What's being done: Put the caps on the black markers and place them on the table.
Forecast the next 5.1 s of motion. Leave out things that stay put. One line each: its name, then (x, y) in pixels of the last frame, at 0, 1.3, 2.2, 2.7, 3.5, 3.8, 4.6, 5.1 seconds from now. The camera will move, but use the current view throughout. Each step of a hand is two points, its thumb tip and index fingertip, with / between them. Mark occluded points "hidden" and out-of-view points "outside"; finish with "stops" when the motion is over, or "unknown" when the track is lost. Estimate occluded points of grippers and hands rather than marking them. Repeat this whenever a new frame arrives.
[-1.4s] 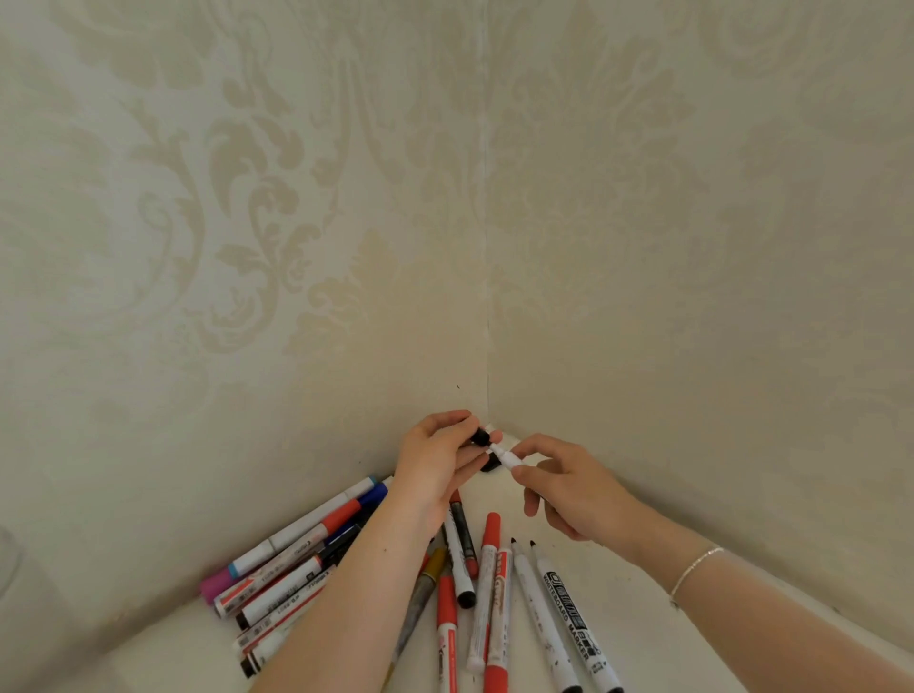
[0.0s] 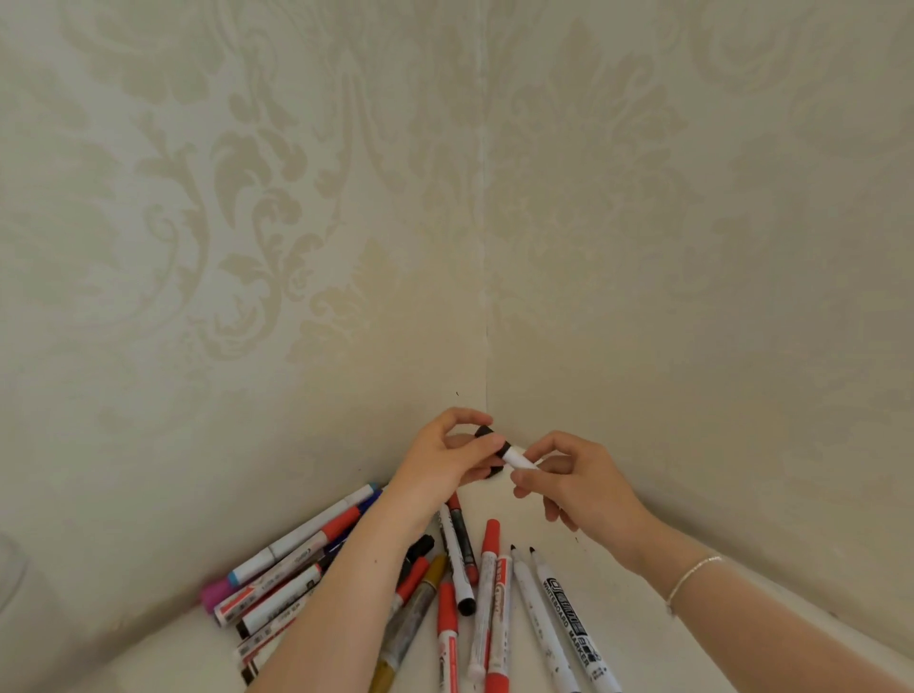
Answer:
white marker with black tip: (526, 464) (497, 440) (509, 451) (500, 437) (497, 441) (492, 436) (386, 561) hidden
white marker with bold black label: (573, 623) (573, 623) (573, 623) (573, 623) (573, 623) (573, 623) (589, 636) (551, 474)
black marker cap: (491, 439) (446, 457) (398, 422) (426, 417) (432, 416) (439, 426) (429, 485) (459, 485)
black marker cap: hidden (459, 445) (435, 411) (447, 416) (468, 413) (466, 412) hidden hidden
left hand: (500, 437)/(499, 422) (459, 465)/(449, 472) (429, 398)/(434, 408) (455, 419)/(452, 407) (455, 408)/(465, 392) (465, 415)/(467, 393) (421, 485)/(449, 478) (458, 484)/(460, 493)
right hand: (514, 472)/(524, 469) (486, 470)/(479, 460) (485, 433)/(464, 439) (486, 440)/(470, 440) (481, 437)/(486, 437) (482, 432)/(485, 439) (561, 600)/(582, 583) (536, 475)/(548, 470)

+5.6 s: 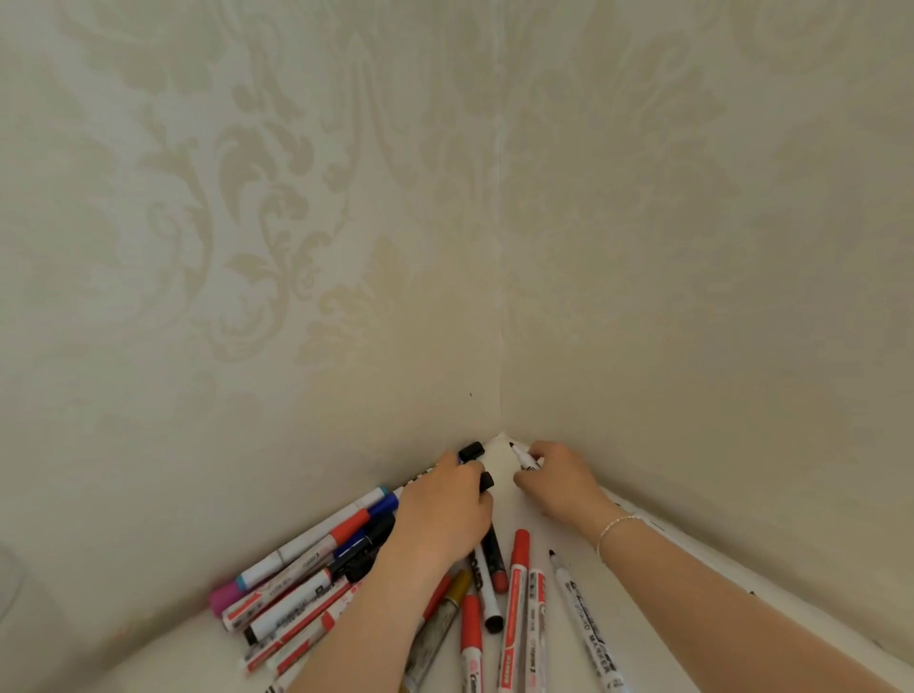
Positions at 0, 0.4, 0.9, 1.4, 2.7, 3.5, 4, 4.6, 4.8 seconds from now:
white marker with bold black label: (533, 463) (532, 463) (529, 471) (508, 454) (517, 463) (633, 583) (623, 560) (613, 588) (643, 631)
white marker with black tip: (586, 624) (586, 624) (586, 624) (586, 624) (586, 624) (586, 624) (586, 624) (586, 624) (688, 687)
black marker cap: (486, 481) (477, 444) (422, 419) (459, 426) (475, 440) (567, 506) (554, 487) (514, 459) (522, 468)
black marker cap: (505, 455) (487, 431) (463, 415) (485, 435) (500, 457) (586, 546) (573, 532) (537, 493) (543, 499)
left hand: (485, 476)/(482, 474) (503, 435)/(509, 413) (449, 406)/(463, 401) (473, 414)/(473, 409) (494, 435)/(498, 434) (598, 502)/(579, 544) (565, 484)/(548, 521) (543, 446)/(527, 481) (553, 456)/(537, 484)
right hand: (525, 476)/(529, 475) (486, 433)/(488, 439) (506, 431)/(478, 434) (498, 439)/(498, 436) (506, 463)/(518, 465) (585, 547)/(582, 535) (595, 544)/(606, 551) (602, 575)/(599, 544) (571, 630)/(606, 622)

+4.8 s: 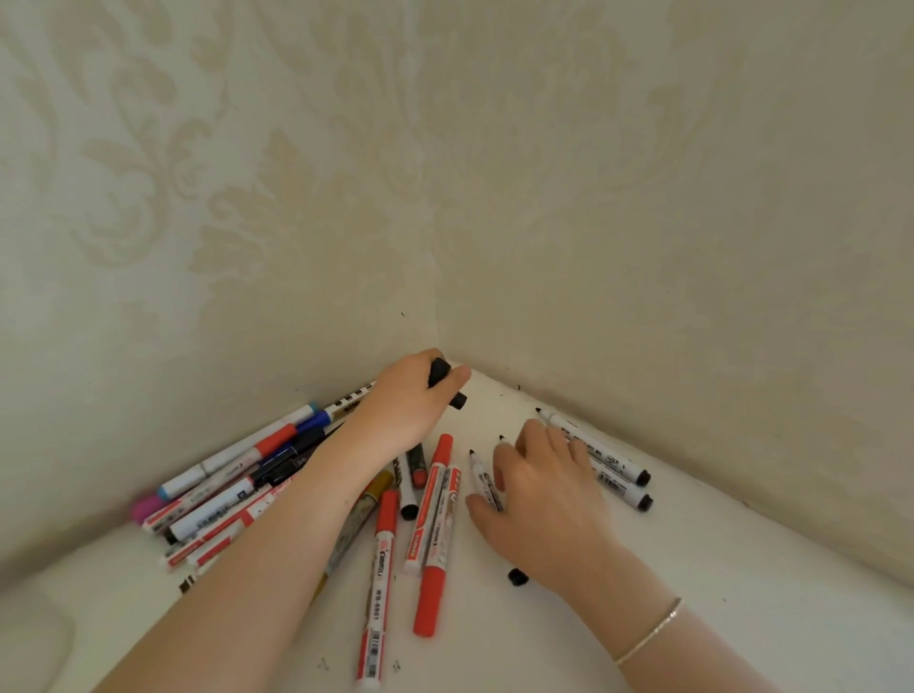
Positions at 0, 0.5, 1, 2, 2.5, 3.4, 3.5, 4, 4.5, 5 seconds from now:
white marker with bold black label: (504, 444) (504, 444) (504, 444) (504, 444) (507, 442) (513, 437) (515, 438) (514, 433) (521, 432) (522, 430)
white marker with black tip: (491, 497) (516, 433) (515, 429) (503, 422) (488, 467) (481, 495) stops
black marker cap: (438, 373) (418, 350) (434, 361) (455, 374) (377, 362) (453, 383) (453, 386) (449, 362) (475, 385) (484, 382)
black marker cap: (457, 400) (450, 375) (459, 395) (460, 424) (461, 438) stops
left hand: (468, 360)/(454, 387) (452, 334)/(444, 368) (475, 354)/(449, 386) (492, 361)/(484, 397) (409, 361)/(395, 369) (459, 400)/(470, 379) (458, 400)/(471, 380) (449, 355)/(463, 347) (476, 372)/(470, 372) (503, 391)/(491, 378)
right hand: (479, 511)/(511, 503) (499, 434)/(510, 431) (488, 427)/(493, 417) (489, 410)/(491, 417) (483, 502)/(477, 464) (496, 440)/(483, 409) (497, 441)/(483, 408) (502, 437)/(487, 404) (507, 430)/(494, 394) (506, 425)/(497, 404)

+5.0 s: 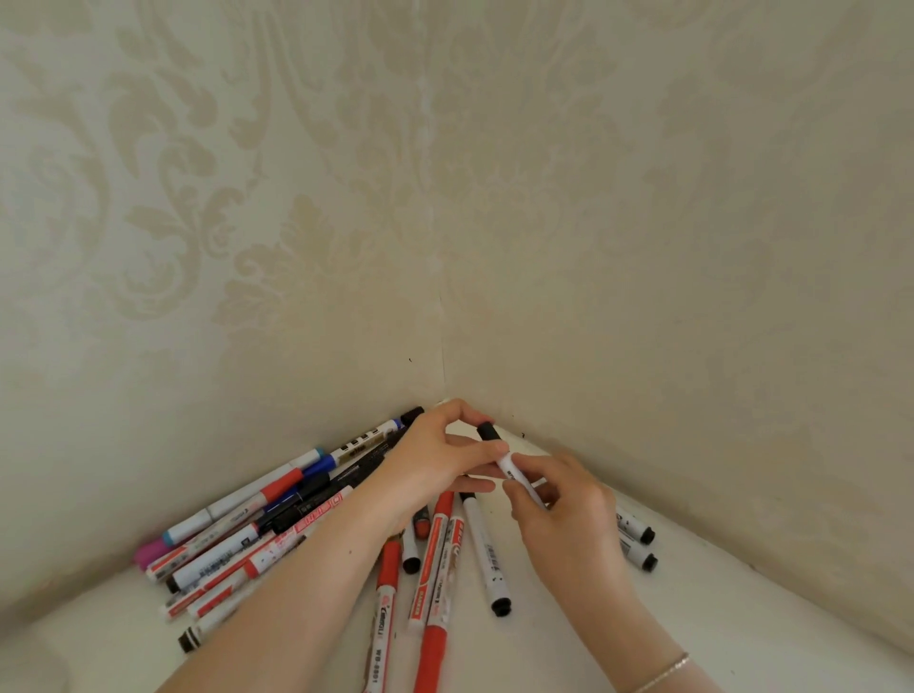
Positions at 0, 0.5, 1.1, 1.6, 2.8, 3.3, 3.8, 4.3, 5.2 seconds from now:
white marker with bold black label: (526, 484) (506, 564) stops
white marker with barcode label: (631, 524) (560, 471) (558, 483) (530, 483) (522, 548) stops
white marker with W logo: (636, 553) (636, 553) hidden hidden (545, 480) (516, 482) (515, 484) (514, 470) (341, 401)
black marker cap: (488, 433) (441, 408) (458, 424) (475, 433) (430, 405) (456, 427) (472, 439) (471, 421) (313, 334)
left hand: (507, 444)/(495, 429) (455, 409)/(447, 395) (470, 425)/(462, 408) (490, 430)/(482, 428) (449, 409)/(448, 392) (460, 411)/(468, 413) (485, 433)/(490, 427) (490, 425)/(495, 410) (333, 351)/(320, 320)
right hand: (509, 477)/(501, 456) (562, 487)/(561, 469) (565, 494)/(549, 471) (510, 480)/(500, 457) (541, 496)/(537, 490) (510, 488)/(498, 458) (504, 481)/(494, 447) (504, 470)/(485, 441) (470, 451)/(466, 428)

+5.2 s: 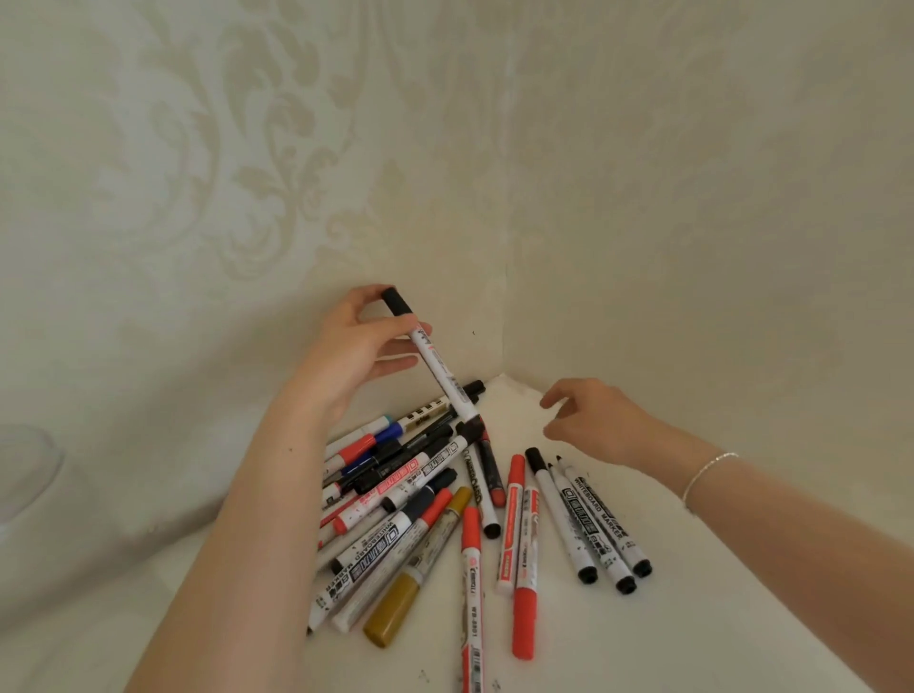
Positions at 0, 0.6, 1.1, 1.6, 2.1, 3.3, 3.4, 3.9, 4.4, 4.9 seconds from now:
white marker with black tip: (426, 473) (426, 473) (439, 460) (510, 434) (508, 461) (520, 473) stops
white marker with W logo: (437, 367) (420, 369) (400, 367) (411, 373) (408, 380) (401, 406) (391, 402) (400, 400) (414, 414) (466, 440)
black marker cap: (396, 302) (381, 298) (369, 297) (387, 302) (398, 307) (398, 337) (389, 334) (396, 333) (414, 346) (458, 375)
black marker cap: (470, 434) (468, 432) (483, 419) (517, 371) (503, 406) (509, 427) stops
black marker cap: (473, 390) (473, 390) (473, 390) (473, 390) (473, 390) (473, 390) (473, 390) (473, 390) (470, 389) (538, 386)
left hand: (417, 319)/(400, 288) (401, 314)/(388, 283) (390, 315)/(378, 280) (404, 320)/(396, 284) (411, 327)/(406, 288) (411, 356)/(415, 322) (402, 352)/(406, 316) (406, 350)/(407, 312) (423, 360)/(429, 325) (475, 384)/(469, 354)
right hand: (544, 424)/(536, 402) (465, 464)/(458, 404) (484, 436)/(471, 424) (507, 377)/(511, 369) (482, 414)/(494, 402) (436, 458)/(409, 441) (404, 483)/(387, 461) (444, 437)/(433, 423) (491, 399)/(457, 381) (537, 381)/(523, 382)

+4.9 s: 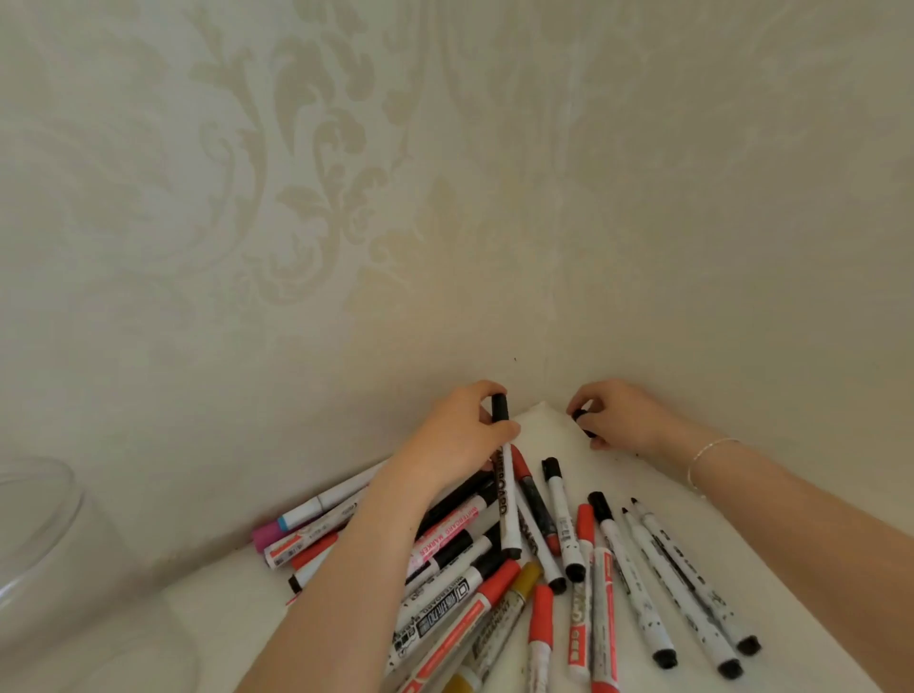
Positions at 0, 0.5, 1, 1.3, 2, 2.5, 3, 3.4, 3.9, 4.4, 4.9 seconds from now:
white marker with bold black label: (681, 593) (681, 593) (681, 593) (681, 593) (681, 593) (681, 593) (681, 593) (681, 593) (681, 593) (681, 593) (672, 574)
white marker with barcode label: (695, 577) (695, 577) (695, 577) (769, 602) (695, 475) (535, 374) (518, 365) (528, 371) (631, 446) (705, 563) (742, 563)
white marker with W logo: (507, 483) (659, 558) (782, 588) (785, 579) stops
black marker cap: (500, 409) (588, 448) (617, 464) (634, 473) (674, 495) (674, 495) (674, 495) (674, 495) (674, 495) hidden hidden
black marker cap: (584, 421) (676, 487) (676, 388) (681, 388) (658, 384) (613, 394) (587, 382) (599, 362) (648, 383) (633, 495) hidden
left hand: (518, 420)/(512, 385) (619, 468)/(599, 440) (718, 489)/(660, 489) (706, 471)/(654, 488) (642, 475)/(647, 464) (535, 371)/(533, 369) (536, 363)/(532, 361) (550, 369)/(549, 358) (538, 442)/(564, 421) (523, 489)/(533, 488) (477, 459)/(488, 450)
right hand: (584, 417)/(568, 415) (657, 477)/(648, 472) (688, 387)/(676, 367) (681, 384)/(675, 368) (646, 383)/(635, 373) (603, 394)/(604, 379) (580, 393)/(576, 377) (590, 364)/(576, 352) (632, 386)/(627, 381) (638, 486)/(615, 463) (635, 512)/(643, 511)

